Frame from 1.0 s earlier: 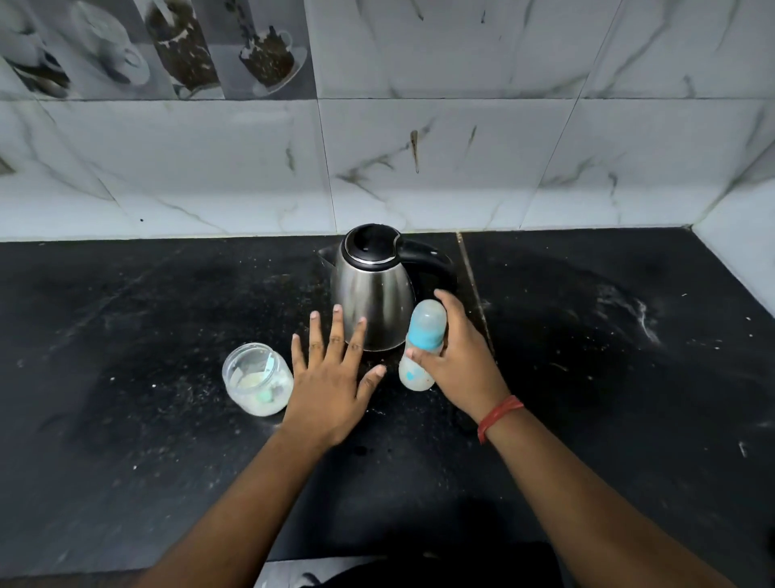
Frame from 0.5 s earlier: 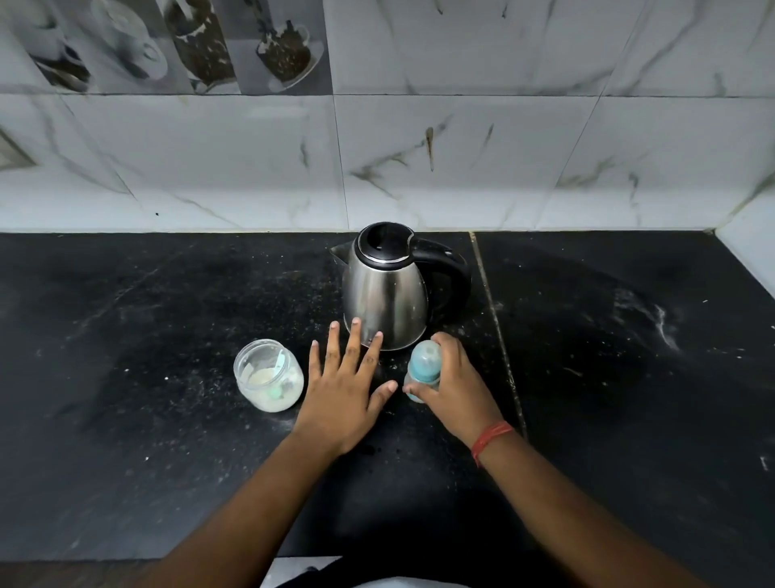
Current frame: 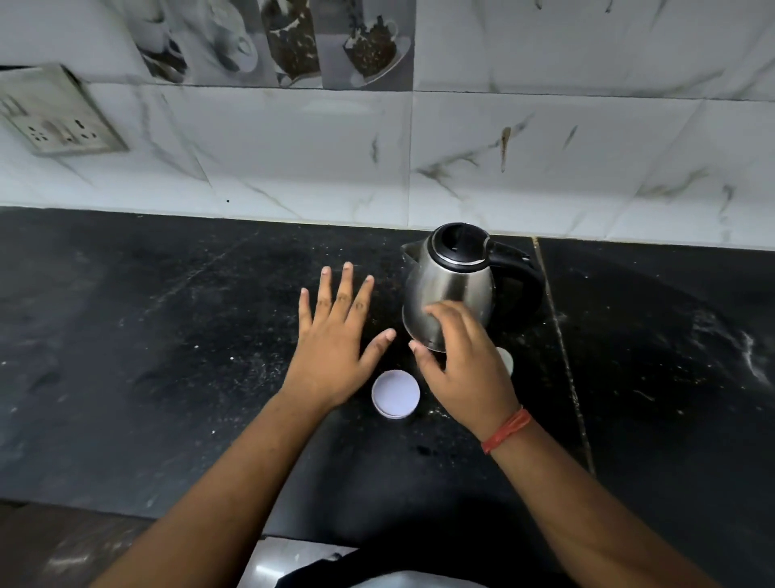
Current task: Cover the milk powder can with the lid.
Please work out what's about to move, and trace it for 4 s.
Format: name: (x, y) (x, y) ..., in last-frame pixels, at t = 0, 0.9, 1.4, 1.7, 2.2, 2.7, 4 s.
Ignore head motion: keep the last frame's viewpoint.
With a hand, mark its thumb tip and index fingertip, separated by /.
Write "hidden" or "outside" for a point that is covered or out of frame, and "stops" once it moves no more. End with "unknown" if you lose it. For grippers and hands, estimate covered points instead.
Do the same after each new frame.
clear milk powder jar: (334, 366) (328, 363) (362, 340) (391, 333) (401, 337) (402, 324) (401, 315)
round lavender lid: (395, 394) (390, 374) (396, 306) (402, 311) (419, 325) (417, 305) (413, 292)
left hand: (389, 330)/(365, 276) (351, 392)/(324, 339) (385, 373)/(353, 312) (409, 362)/(387, 292) (422, 368)/(406, 292) (421, 357)/(395, 281) (423, 343)/(406, 291)
right hand: (417, 340)/(427, 309) (369, 389)/(379, 343) (382, 321)/(421, 313) (389, 343)/(416, 318) (409, 358)/(389, 287) (414, 331)/(422, 269) (384, 289)/(414, 259)

